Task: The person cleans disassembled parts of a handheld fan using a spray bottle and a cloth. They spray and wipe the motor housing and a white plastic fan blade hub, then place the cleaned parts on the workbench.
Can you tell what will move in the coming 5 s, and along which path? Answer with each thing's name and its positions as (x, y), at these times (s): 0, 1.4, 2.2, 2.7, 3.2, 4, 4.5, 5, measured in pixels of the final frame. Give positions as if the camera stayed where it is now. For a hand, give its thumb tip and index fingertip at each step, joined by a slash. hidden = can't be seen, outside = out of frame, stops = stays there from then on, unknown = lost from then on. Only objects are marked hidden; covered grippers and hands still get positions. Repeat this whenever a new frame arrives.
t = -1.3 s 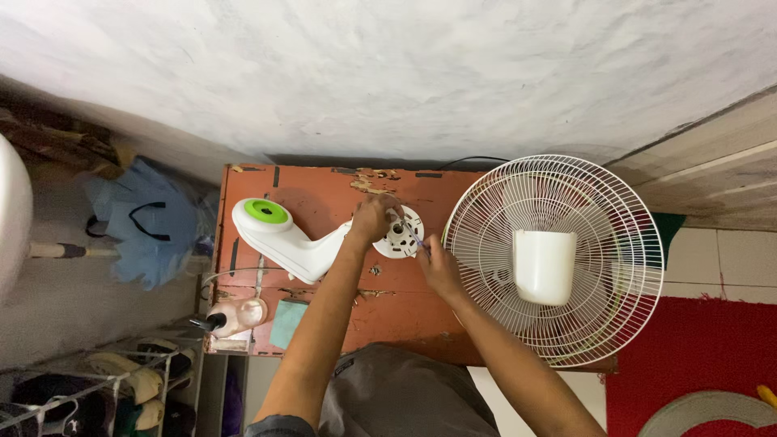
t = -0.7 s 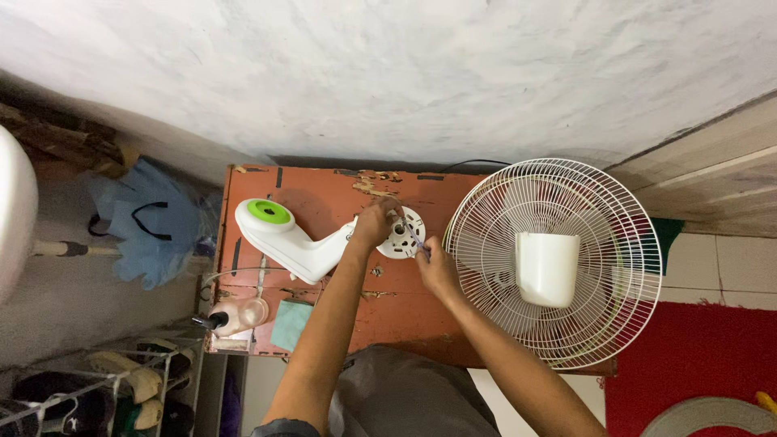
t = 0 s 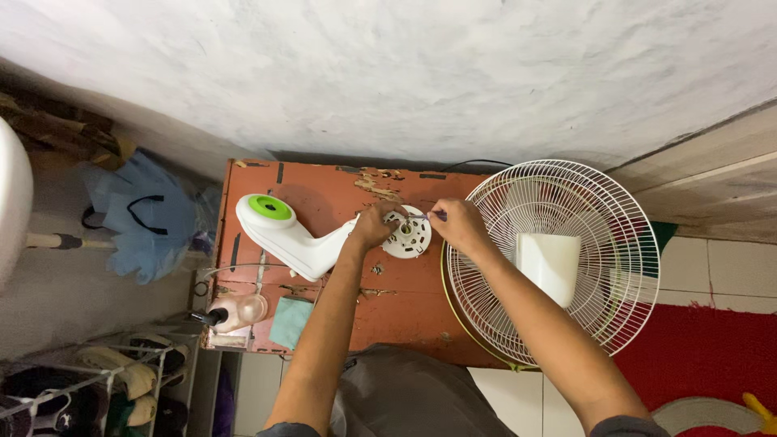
purple-handled screwdriver: (425, 216) (404, 211) (406, 209) (431, 197) (436, 220) (429, 221) (440, 216) (444, 211)
left hand: (398, 226)/(404, 215) (397, 227)/(402, 216) (397, 227)/(403, 216) (398, 224)/(404, 215) (404, 223)/(403, 218) (400, 222)/(401, 215) (405, 217)/(402, 211) (405, 201)/(405, 198)
right hand: (429, 215)/(434, 213) (412, 207)/(401, 193) (407, 211)/(405, 195) (448, 205)/(447, 204) (439, 231)/(434, 231) (422, 229)/(429, 229) (430, 227)/(426, 233) (436, 221)/(435, 232)

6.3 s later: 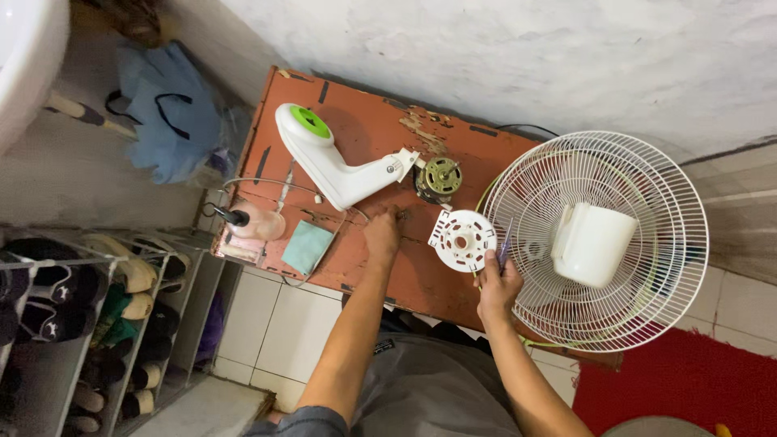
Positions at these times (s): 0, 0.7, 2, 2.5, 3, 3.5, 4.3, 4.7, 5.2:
purple-handled screwdriver: (505, 246) (480, 241) (474, 273) (466, 274) (453, 283) stops
white perforated round motor plate: (463, 240) (438, 247) (440, 250) (430, 256) stops
folded light teal cloth: (307, 246) (307, 246) (307, 246) (307, 246) (315, 248) (309, 247) (338, 264) (308, 212) (308, 220)
clear spray bottle with black nozzle: (256, 222) (256, 222) (256, 222) (256, 222) (256, 222) (256, 222) (256, 222) (244, 221) (256, 198)
left hand: (400, 218)/(398, 212) (407, 221)/(412, 218) (426, 251)/(414, 238) (395, 254)/(392, 241) (306, 260)/(278, 246) (300, 261)/(298, 254) (317, 259)/(324, 245) (213, 238)/(173, 221) (208, 204)/(191, 174)
right hand: (490, 251)/(486, 260) (467, 254)/(465, 265) (466, 281)/(476, 280) (449, 295)/(464, 290) (356, 283)/(361, 273) (338, 280)/(341, 267) (347, 276)/(346, 245) (307, 218)/(306, 202) (301, 225)/(311, 211)

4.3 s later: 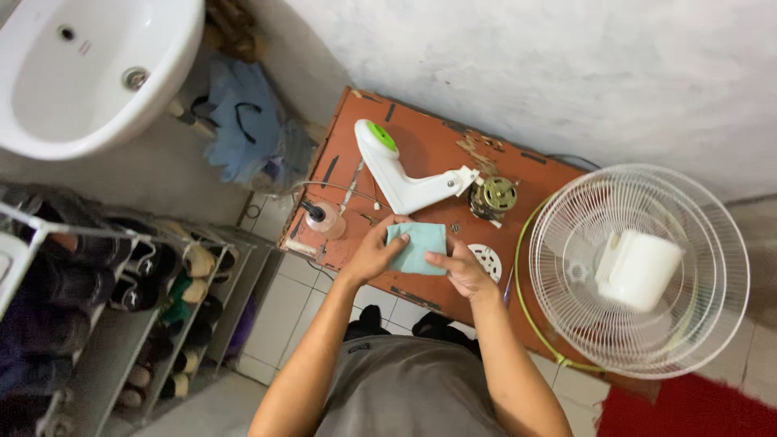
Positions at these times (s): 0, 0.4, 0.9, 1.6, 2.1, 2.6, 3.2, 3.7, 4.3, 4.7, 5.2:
folded light teal cloth: (418, 248) (394, 200) (392, 207) (435, 231) (424, 227) (397, 222) (395, 227) (402, 224) (519, 248) (532, 238) (553, 226)
clear spray bottle with black nozzle: (324, 220) (321, 202) (331, 185) (355, 265) (351, 271) (329, 267) (325, 208) (320, 201) (335, 197) stops
left hand: (407, 237)/(412, 226) (320, 203)/(293, 181) (317, 175)/(308, 147) (375, 229)/(389, 230) (377, 237)/(385, 236) (352, 235)/(351, 232) (315, 200)/(309, 175) (304, 190)/(288, 158) (480, 201)/(488, 163) (475, 199)/(478, 184) (502, 187)/(498, 177)
right hand: (428, 258)/(424, 233) (396, 203)/(394, 191) (389, 209)/(395, 199) (449, 241)/(445, 226) (441, 235)/(433, 223) (414, 223)/(408, 212) (397, 224)/(400, 218) (407, 221)/(407, 217) (531, 250)/(533, 246) (544, 241)/(537, 239) (557, 231)/(567, 221)

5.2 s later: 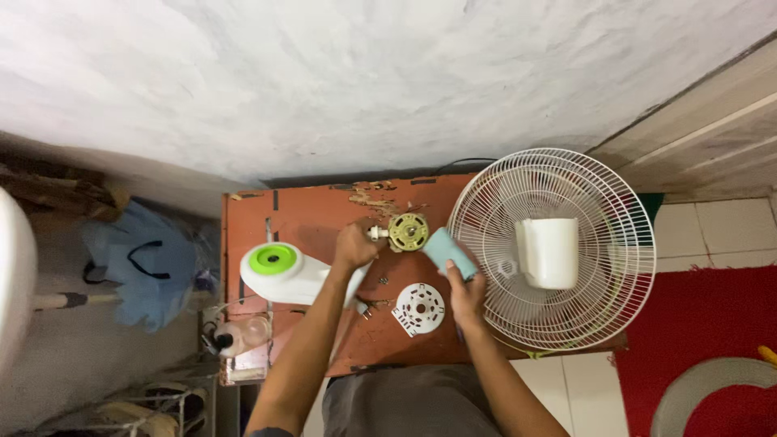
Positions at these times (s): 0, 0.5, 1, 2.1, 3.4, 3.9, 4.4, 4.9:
white and green fan body with metal motor: (317, 282) (327, 301) (337, 326) (342, 331) (328, 314) (327, 302) (331, 315) (335, 326)
folded light teal cloth: (448, 254) (444, 220) (486, 226) (459, 250) (457, 236) (429, 230) (461, 233) (496, 235)
left hand: (385, 239)/(379, 229) (400, 237)/(389, 228) (396, 246)/(386, 238) (406, 248)/(388, 251) (397, 253)/(389, 246) (409, 262)/(395, 252) (403, 255)/(393, 247) (396, 253)/(381, 253)
right hand: (449, 264)/(457, 244) (441, 238)/(441, 207) (481, 236)/(486, 207) (456, 263)/(453, 245) (455, 257)/(444, 241) (435, 259)/(423, 251) (468, 246)/(449, 242) (491, 238)/(488, 223)

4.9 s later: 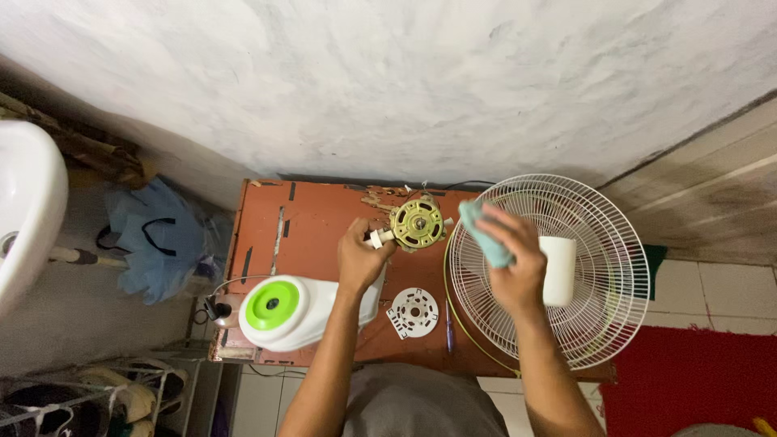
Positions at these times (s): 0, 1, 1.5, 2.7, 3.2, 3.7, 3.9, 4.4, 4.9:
white and green fan body with metal motor: (324, 306) (318, 302) (310, 289) (307, 280) (309, 286) (317, 306) (322, 316) (371, 325) (348, 330)
folded light teal cloth: (483, 233) (422, 231) (421, 232) (437, 238) (443, 229) (472, 225) (455, 207) (442, 228) (388, 244)
left hand: (391, 242)/(377, 241) (400, 261)/(388, 250) (396, 258)/(388, 245) (407, 263)/(397, 248) (393, 257)/(385, 239) (381, 244)/(365, 239) (383, 238)/(367, 238) (371, 234)/(363, 233) (348, 236)/(344, 237)
right hand: (479, 237)/(477, 220) (442, 248)/(420, 254) (433, 258)/(422, 254) (448, 246)/(425, 234) (450, 241)/(432, 218) (472, 235)/(470, 207) (446, 219)/(450, 195) (430, 232)/(440, 209) (387, 259)/(376, 241)

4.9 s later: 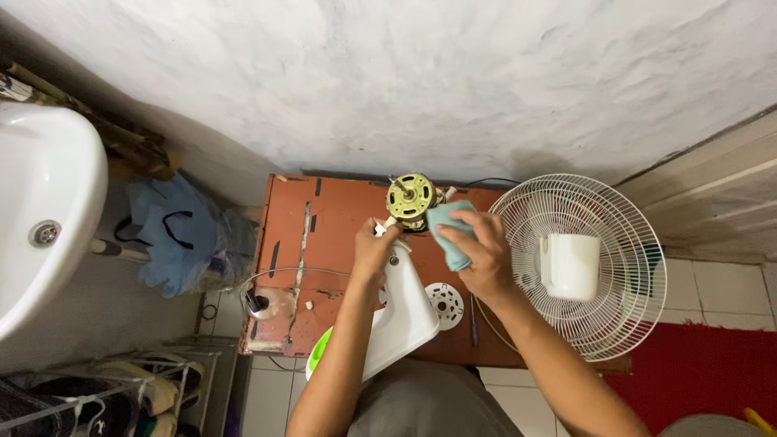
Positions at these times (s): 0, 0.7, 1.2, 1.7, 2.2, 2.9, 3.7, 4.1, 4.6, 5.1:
white and green fan body with metal motor: (399, 318) (361, 334) (349, 332) (356, 325) (357, 318) (360, 323) (369, 326) (373, 325) (367, 323) (366, 323)
folded light teal cloth: (450, 232) (395, 240) (373, 233) (397, 225) (398, 217) (394, 233) (370, 253) (383, 237) (389, 255) (382, 252)
left hand: (399, 227)/(393, 228) (358, 235)/(349, 228) (339, 239)/(348, 216) (348, 241)/(350, 214) (353, 242)/(351, 212) (341, 245)/(347, 221) (341, 234)/(343, 217) (345, 233)/(349, 217) (338, 236)/(347, 218) (336, 235)/(342, 220)
right hand: (447, 247)/(440, 228) (391, 254)/(386, 228) (373, 251)/(363, 222) (397, 244)/(389, 210) (397, 233)/(391, 204) (394, 249)/(389, 215) (378, 269)/(357, 240) (379, 238)/(380, 221) (396, 273)/(377, 243) (380, 270)/(367, 242)

